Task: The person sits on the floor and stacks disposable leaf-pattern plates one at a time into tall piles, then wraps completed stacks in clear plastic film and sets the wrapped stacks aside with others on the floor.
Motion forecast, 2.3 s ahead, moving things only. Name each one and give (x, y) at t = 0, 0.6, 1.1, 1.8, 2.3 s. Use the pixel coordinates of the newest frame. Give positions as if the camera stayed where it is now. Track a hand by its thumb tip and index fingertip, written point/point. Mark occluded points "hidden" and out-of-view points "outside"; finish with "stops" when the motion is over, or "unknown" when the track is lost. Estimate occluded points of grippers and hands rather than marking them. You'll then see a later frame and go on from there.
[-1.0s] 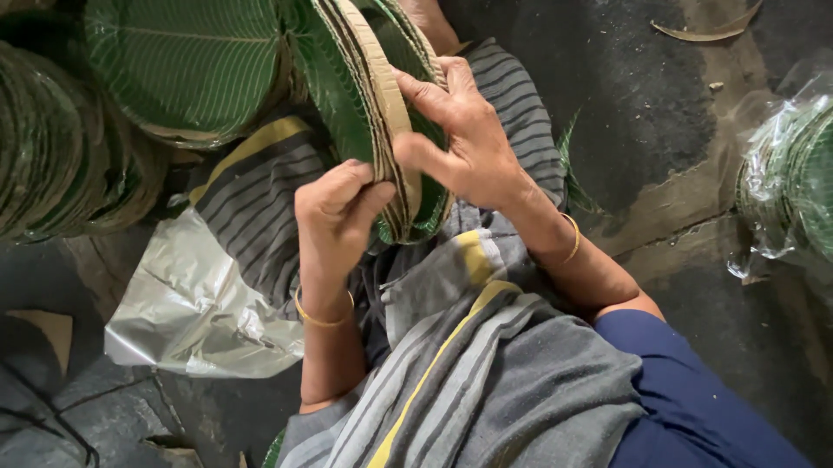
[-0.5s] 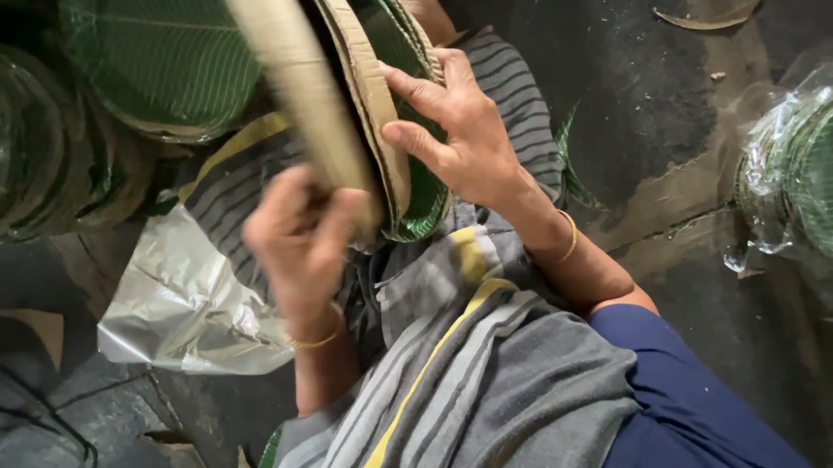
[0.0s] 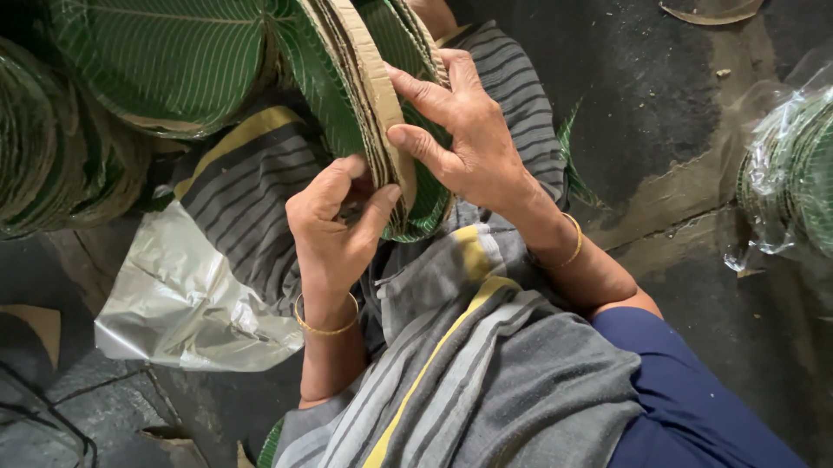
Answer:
bunch of green leaf-pattern plates with tan backs: (344, 97) (222, 115) (346, 73) (363, 83) (521, 97)
stack of green leaf-pattern plates: (414, 117) (390, 101) (416, 107) (430, 107) (522, 106)
left hand: (392, 187)/(374, 174) (225, 216)/(211, 191) (378, 171)/(362, 135) (393, 186)/(382, 148) (383, 80)/(380, 62)
right hand: (387, 138)/(386, 64) (417, 144)/(416, 55) (422, 125)/(442, 0) (474, 106)/(432, 34) (607, 110)/(616, 59)

